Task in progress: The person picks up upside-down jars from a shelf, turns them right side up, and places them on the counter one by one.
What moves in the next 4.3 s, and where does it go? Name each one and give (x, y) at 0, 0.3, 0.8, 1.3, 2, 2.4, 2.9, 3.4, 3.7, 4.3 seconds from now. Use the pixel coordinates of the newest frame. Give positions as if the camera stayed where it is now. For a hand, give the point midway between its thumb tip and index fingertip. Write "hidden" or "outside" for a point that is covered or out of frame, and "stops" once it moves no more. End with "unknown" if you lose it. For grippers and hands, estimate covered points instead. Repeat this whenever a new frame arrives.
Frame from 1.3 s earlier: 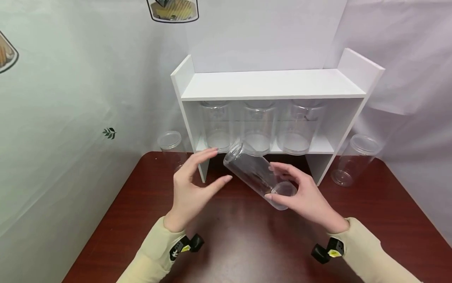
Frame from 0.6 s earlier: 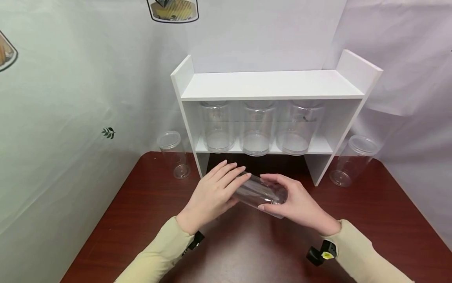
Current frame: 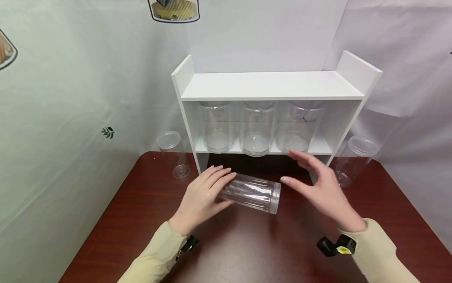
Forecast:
slim clear plastic jar with lid: (249, 193) (236, 189) (202, 174) (147, 157) (145, 156) (147, 157) stops
left hand: (230, 189) (219, 189) (190, 181) (150, 170) (141, 164) (143, 164) (144, 162) (134, 160) (142, 157) (189, 158)
right hand: (285, 166) (314, 152) (353, 137) (341, 137) stops

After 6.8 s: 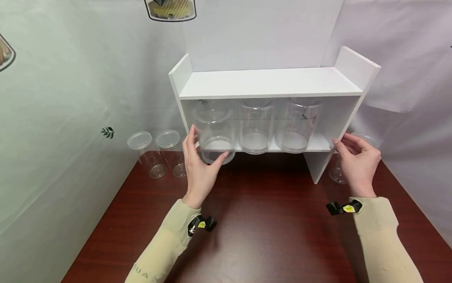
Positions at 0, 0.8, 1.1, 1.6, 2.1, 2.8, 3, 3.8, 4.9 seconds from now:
wide clear plastic jar with lid: (215, 132) (201, 144) (202, 153) (216, 164) (230, 172) (244, 179) (247, 180) (251, 179) (268, 175)
left hand: (207, 139) (198, 156) (199, 165) (210, 176) (223, 183) (237, 190) (239, 191) (239, 190) (182, 139)
right hand: (339, 137) (339, 137) (341, 137) (347, 142) (317, 156) (269, 189) (267, 192) (269, 194) (288, 185)

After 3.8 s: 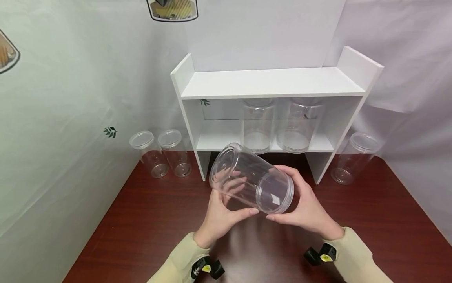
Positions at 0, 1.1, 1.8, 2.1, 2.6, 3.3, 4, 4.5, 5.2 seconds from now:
wide clear plastic jar with lid: (252, 179) (271, 176) (294, 191) (308, 187) (340, 184) (391, 183) (390, 179) (389, 171) (388, 169)
left hand: (240, 190) (183, 139) (192, 130) (190, 128) stops
right hand: (271, 194) (290, 186) (303, 181) (315, 179) (351, 173) (410, 172) (411, 174) (405, 163) (415, 154)

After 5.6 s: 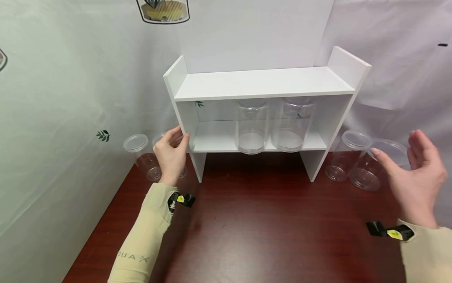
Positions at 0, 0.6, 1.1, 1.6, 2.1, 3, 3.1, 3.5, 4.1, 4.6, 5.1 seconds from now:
wide clear plastic jar with lid: (292, 124) (292, 124) (292, 124) (292, 124) (292, 124) (293, 125) (293, 124) (295, 125) (305, 130) (308, 137) (305, 144)
left hand: (180, 128) (180, 128) (180, 128) (180, 129) (180, 128) (180, 129) (180, 129) (180, 129) (180, 129) (180, 129) (178, 146)
right hand: (398, 144) (376, 144) (343, 149) (312, 152) (302, 142) (297, 125) (297, 124) (297, 125) (306, 135) (309, 144) (305, 154)

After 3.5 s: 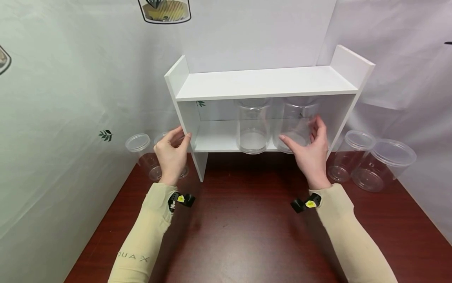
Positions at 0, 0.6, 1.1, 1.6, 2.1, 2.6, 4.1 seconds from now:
wide clear plastic jar with lid: (297, 125) (307, 130) (310, 137) (307, 144) (295, 153) (271, 166) (250, 169)
left hand: (182, 128) (182, 128) (181, 129) (179, 146) (221, 169) (247, 190) (235, 188)
right hand: (299, 125) (308, 136) (311, 144) (308, 154) (296, 165) (273, 177) (292, 168)

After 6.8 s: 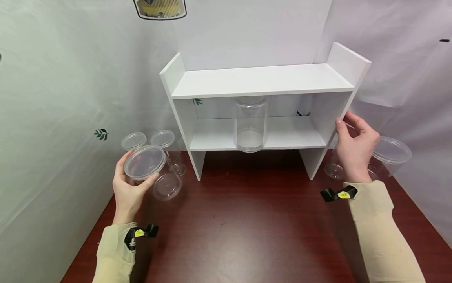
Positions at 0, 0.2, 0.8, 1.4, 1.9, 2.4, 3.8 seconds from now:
left hand: (138, 164) (135, 164) (133, 170) (132, 169) (121, 161) (138, 155) (216, 167)

